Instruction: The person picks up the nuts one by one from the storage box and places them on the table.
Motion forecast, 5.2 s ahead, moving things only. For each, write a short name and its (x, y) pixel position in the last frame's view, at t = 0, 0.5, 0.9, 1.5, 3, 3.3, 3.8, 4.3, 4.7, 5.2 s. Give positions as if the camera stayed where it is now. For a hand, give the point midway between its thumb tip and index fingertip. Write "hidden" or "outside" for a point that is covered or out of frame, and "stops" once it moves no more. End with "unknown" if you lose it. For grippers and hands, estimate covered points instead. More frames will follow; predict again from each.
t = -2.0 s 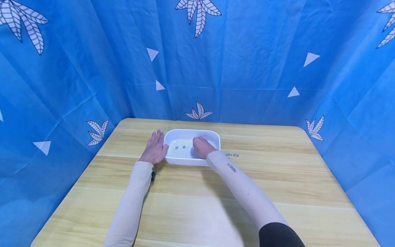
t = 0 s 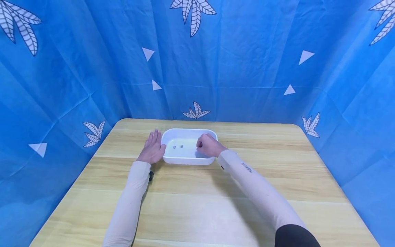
small metal nut: hidden hidden (206, 146) (212, 143) (227, 155) stops
right hand: (194, 149) (199, 148) (203, 147) (210, 144) (225, 158) (226, 159) (227, 159) (226, 158) (226, 155) (218, 143)

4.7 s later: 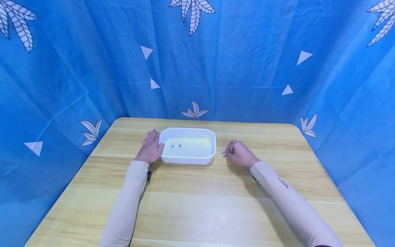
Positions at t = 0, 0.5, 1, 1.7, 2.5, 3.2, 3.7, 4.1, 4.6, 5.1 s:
right hand: (224, 155) (217, 142) (200, 143) (186, 148) (180, 149) (176, 147) (176, 149) (178, 151) stops

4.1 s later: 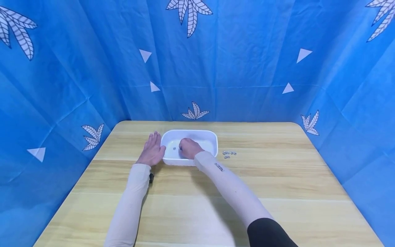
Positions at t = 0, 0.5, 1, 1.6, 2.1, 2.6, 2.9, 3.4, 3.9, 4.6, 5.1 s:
small metal nut: (181, 148) hidden hidden hidden hidden hidden (186, 152) (188, 152) (192, 152) (200, 151) (206, 148)
right hand: (179, 153) (181, 152) (182, 151) (181, 150) (181, 151) (181, 152) (183, 152) (186, 153) (189, 154) (196, 153) (203, 149)

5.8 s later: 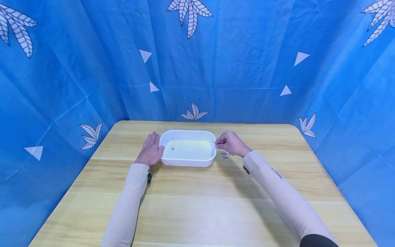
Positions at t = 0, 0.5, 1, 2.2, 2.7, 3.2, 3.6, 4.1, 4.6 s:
small metal nut: (216, 145) (224, 149) (228, 155) stops
right hand: (213, 146) (221, 150) (227, 157) (227, 159) (227, 159) (227, 157) (223, 144) (203, 140) (184, 148)

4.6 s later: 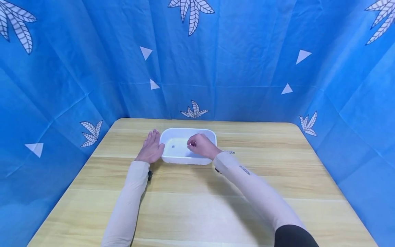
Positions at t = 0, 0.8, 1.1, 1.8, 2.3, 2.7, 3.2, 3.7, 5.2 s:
right hand: (185, 147) (176, 151) (174, 150) (171, 150) (170, 150) (171, 151) (173, 152) (174, 151) (177, 150)

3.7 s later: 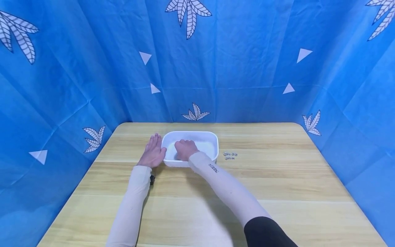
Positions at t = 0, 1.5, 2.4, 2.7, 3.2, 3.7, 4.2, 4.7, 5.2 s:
right hand: (175, 154) (178, 153) (183, 152) (184, 152) (189, 151) (197, 150) (199, 150) (203, 151) (208, 149)

